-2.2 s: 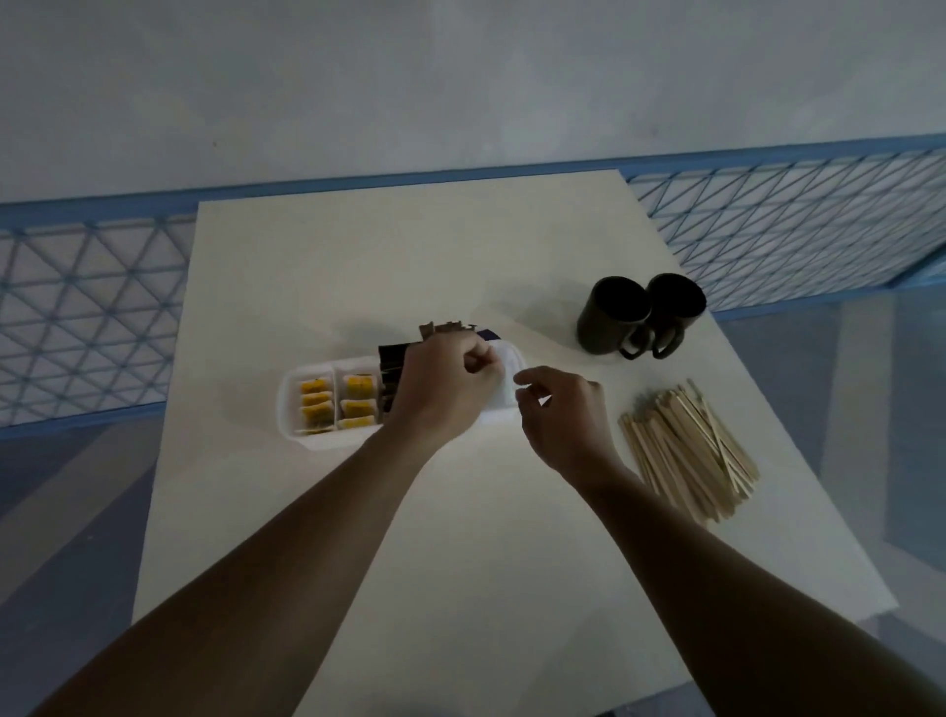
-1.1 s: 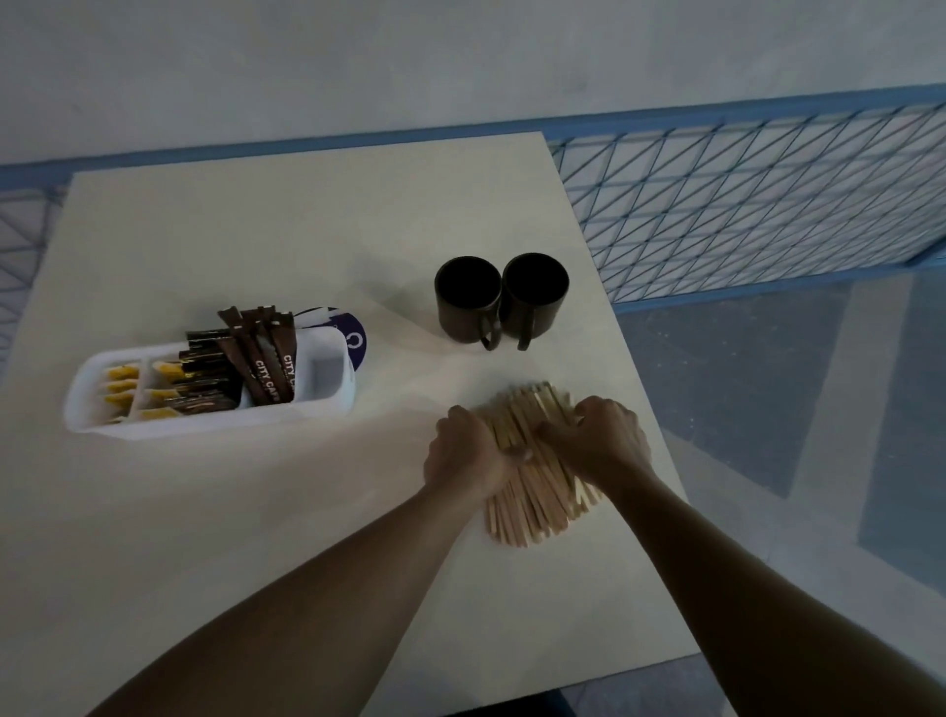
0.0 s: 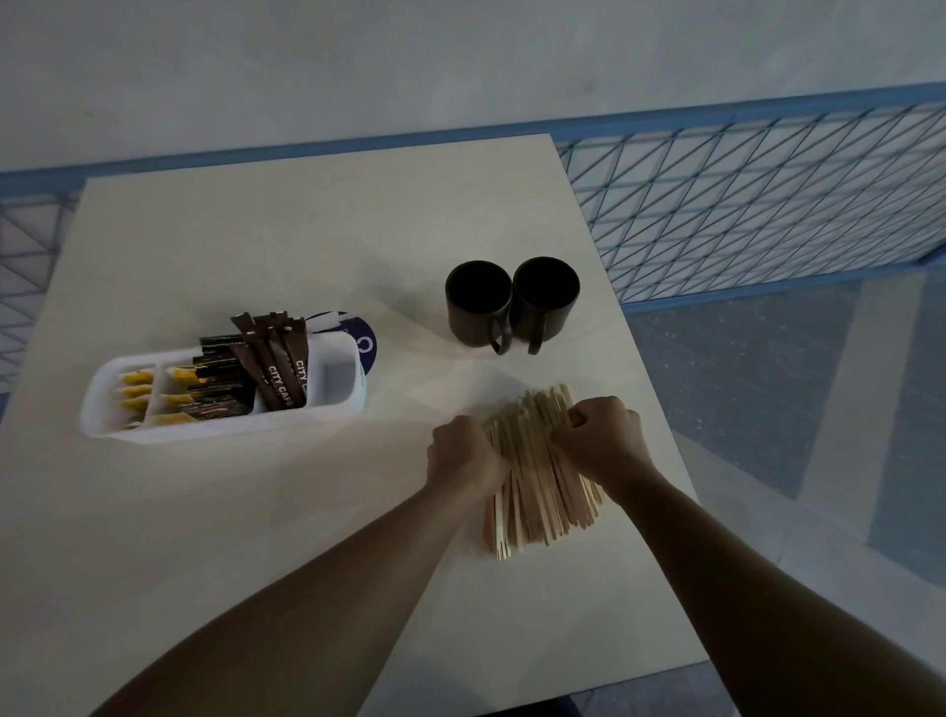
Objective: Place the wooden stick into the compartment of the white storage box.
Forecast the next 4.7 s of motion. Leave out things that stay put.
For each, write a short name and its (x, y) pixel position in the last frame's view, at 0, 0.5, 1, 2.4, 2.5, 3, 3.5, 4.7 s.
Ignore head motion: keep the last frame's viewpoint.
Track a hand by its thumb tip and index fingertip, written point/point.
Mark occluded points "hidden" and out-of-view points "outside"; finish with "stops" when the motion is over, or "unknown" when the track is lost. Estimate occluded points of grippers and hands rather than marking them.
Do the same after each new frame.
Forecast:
bunch of wooden stir sticks: (498, 488) (480, 478) (467, 473) (300, 321) (303, 323) (307, 345) (309, 350) (318, 353)
bunch of wooden stir sticks: (579, 455) (591, 448) (585, 442) (337, 315) (335, 324) (337, 345) stops
left hand: (496, 451)/(480, 443) (475, 452)/(474, 451) (466, 445)/(471, 443) (292, 304)/(296, 306) (298, 307)/(298, 315) (304, 311)/(298, 310) (298, 296)/(290, 297) (416, 361)/(412, 368)
right hand: (569, 434)/(565, 443) (586, 424)/(566, 432) (570, 420)/(552, 421) (337, 296)/(318, 294) (332, 309)/(312, 305) (332, 320)/(337, 340) (339, 307)/(343, 296) (450, 376)/(451, 370)

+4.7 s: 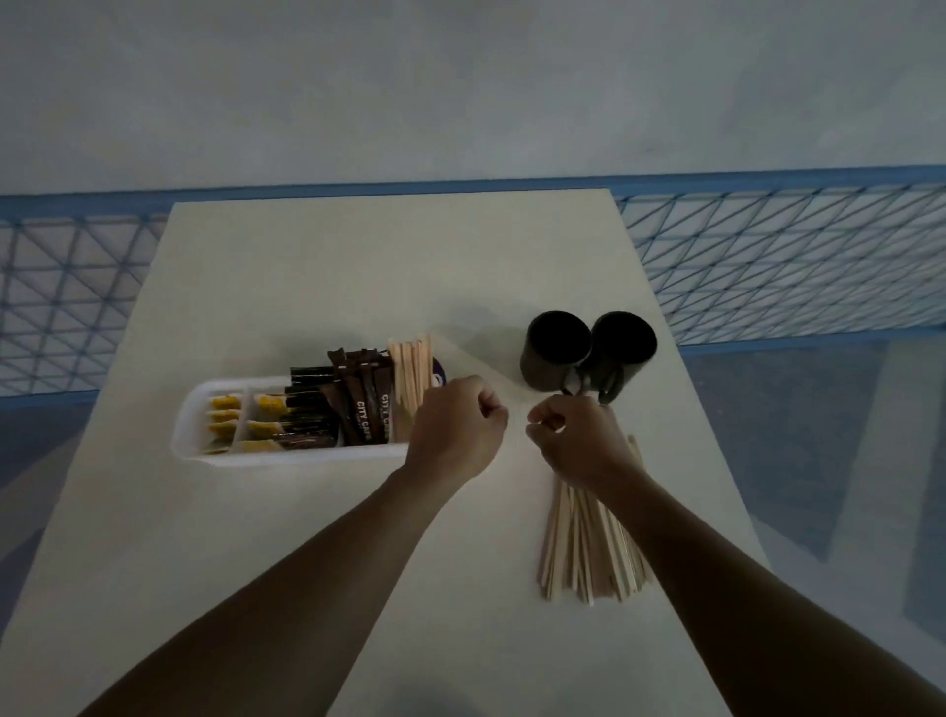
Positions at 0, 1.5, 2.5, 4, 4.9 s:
bunch of wooden stir sticks: hidden (560, 528) (518, 492) (474, 428) (393, 348)
bunch of wooden stir sticks: hidden (645, 503) (581, 471) (570, 475) (465, 342)
left hand: (505, 406)/(500, 413) (565, 485)/(566, 490) (528, 465)/(522, 457) (471, 404)/(457, 395) (394, 322)/(385, 323)
right hand: (532, 422)/(530, 415) (641, 478)/(622, 483) (564, 472)/(554, 465) (535, 446)/(540, 479) (451, 320)/(434, 327)

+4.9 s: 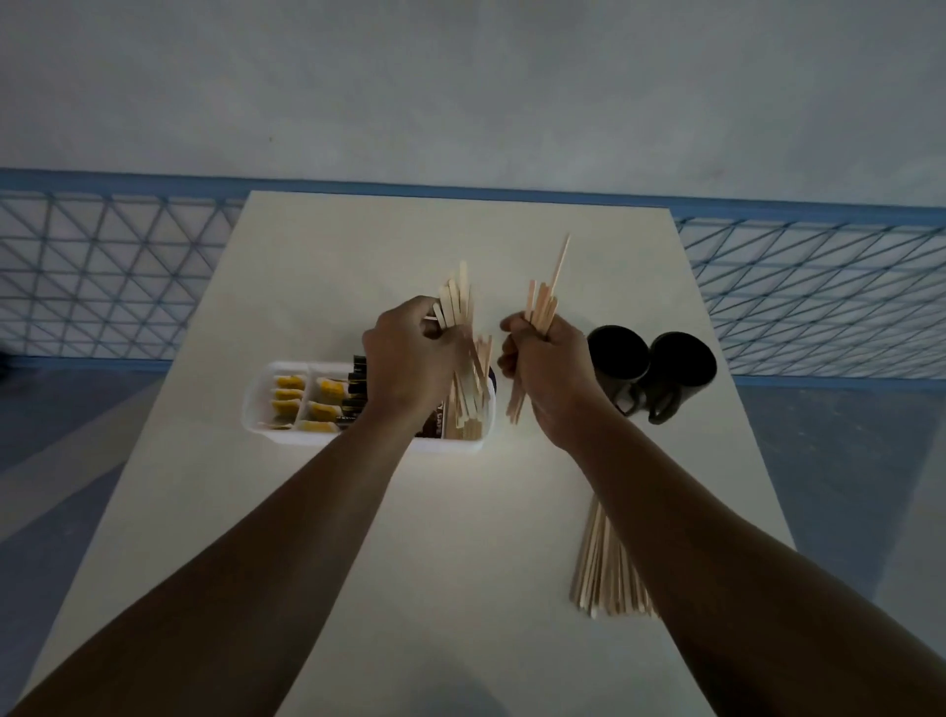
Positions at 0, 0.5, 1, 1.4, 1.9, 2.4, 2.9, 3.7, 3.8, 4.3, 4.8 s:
bunch of wooden stir sticks: (463, 346) (452, 365) (449, 387) (456, 387) hidden hidden hidden hidden hidden hidden hidden
bunch of wooden stir sticks: (531, 347) (489, 363) (469, 388) (474, 387) hidden hidden hidden hidden hidden hidden hidden
bunch of wooden stir sticks: hidden hidden hidden hidden hidden hidden hidden (592, 534) (591, 534) (581, 518) (567, 505)
bunch of wooden stir sticks: hidden hidden hidden hidden hidden hidden hidden (657, 541) (658, 541) (679, 537) (684, 525)
left hand: (467, 322)/(457, 321) (459, 346)/(451, 336) (452, 348)/(445, 328) (452, 339)/(457, 322) (463, 334)/(461, 324) (584, 453)/(576, 452) (650, 530)/(588, 485) (593, 505)/(590, 496) (594, 503)/(592, 497) (589, 495)/(589, 500) (583, 490)/(578, 485)
right hand: (519, 325)/(503, 330) (482, 349)/(463, 352) (478, 350)/(477, 354) (493, 359)/(493, 341) (499, 366)/(499, 366) (615, 459)/(613, 453) (673, 506)/(689, 508) (645, 515)/(659, 530) (641, 510)/(656, 528) (673, 507)/(672, 521) (684, 506)/(671, 510)

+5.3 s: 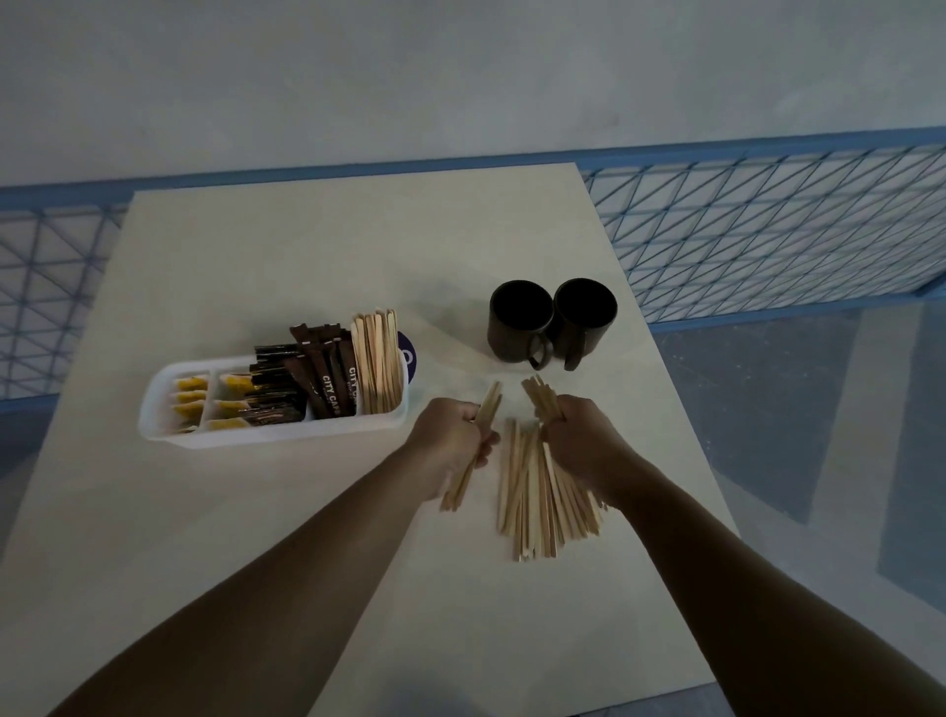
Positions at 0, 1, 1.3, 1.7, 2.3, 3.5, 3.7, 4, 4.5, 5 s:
bunch of wooden stir sticks: (471, 446) (347, 325) (358, 348) (361, 360) (359, 362) hidden hidden hidden hidden hidden
bunch of wooden stir sticks: (562, 436) (392, 315) (388, 342) (385, 356) (377, 357) hidden hidden hidden hidden hidden
left hand: (479, 429)/(498, 426) (351, 316)/(361, 305) (365, 336)/(364, 325) (350, 323)/(348, 299) (350, 313)/(360, 306) (428, 370)/(422, 369) (491, 432)/(469, 420) (538, 467)/(502, 450) (544, 478)/(498, 445) (510, 460)/(499, 453)
right hand: (551, 427)/(534, 426) (391, 305)/(371, 301) (387, 331)/(368, 324) (387, 342)/(383, 350) (382, 318)/(383, 298) (446, 364)/(439, 367) (504, 403)/(496, 402) (562, 434)/(575, 420) (551, 455)/(574, 462) (572, 459)/(579, 474)

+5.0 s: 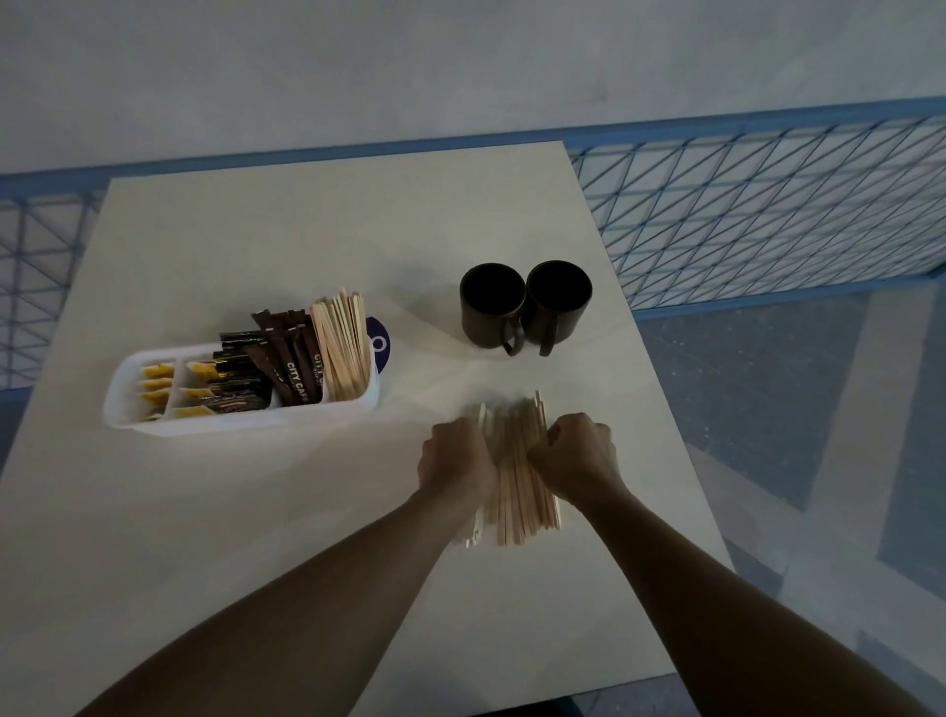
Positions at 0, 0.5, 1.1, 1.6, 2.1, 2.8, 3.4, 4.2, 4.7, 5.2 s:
bunch of wooden stir sticks: (476, 476) (470, 469) (439, 432) (353, 332) (297, 313) (322, 342) stops
bunch of wooden stir sticks: (547, 461) (556, 451) (522, 431) (422, 358) (361, 309) (356, 334) (339, 339) (349, 344) stops
left hand: (480, 447)/(470, 440) (468, 450)/(465, 443) (455, 424)/(452, 423) (352, 318)/(377, 328) (295, 302)/(313, 308) (305, 317)/(311, 302) (312, 295)/(319, 266) (330, 283)/(327, 266) (320, 283)/(331, 267) (330, 302)/(320, 266)
right hand: (544, 446)/(550, 461) (546, 438)/(550, 452) (508, 416)/(502, 428) (421, 354)/(395, 358) (354, 302)/(335, 302) (348, 330)/(347, 345) (346, 306)/(330, 256) (329, 320)/(361, 283) (335, 322)/(333, 292) (344, 350)/(361, 276)

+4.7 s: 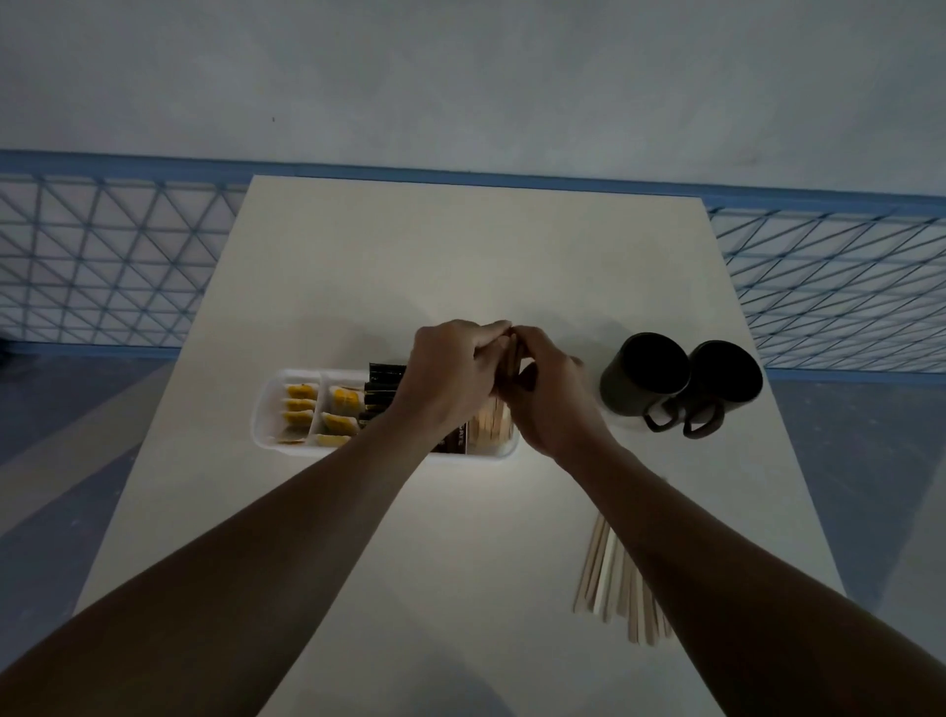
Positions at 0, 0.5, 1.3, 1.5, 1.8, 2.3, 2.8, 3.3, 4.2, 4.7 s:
bunch of wooden stir sticks: hidden hidden (601, 549) (601, 549) (619, 553) (612, 552) (600, 545) (587, 534) (569, 517) (567, 524)
bunch of wooden stir sticks: hidden hidden (655, 566) (655, 566) (666, 567) (660, 562) (664, 562) (678, 568) (683, 550) (707, 566)
left hand: (499, 338)/(505, 320) (508, 361)/(497, 318) (609, 458)/(604, 454) (621, 510)/(598, 488) (647, 544)/(599, 493) (638, 548)/(596, 493) (641, 548)/(599, 497) (594, 522)/(580, 500) (593, 512)/(575, 501) (589, 506)/(571, 493)
right hand: (498, 376)/(500, 345) (503, 407)/(528, 331) (636, 479)/(631, 463) (672, 512)/(675, 497) (666, 524)/(689, 519) (672, 533)/(681, 547) (668, 538)/(680, 544) (666, 540)/(679, 536) (680, 508)/(678, 504) (693, 499)/(687, 495)

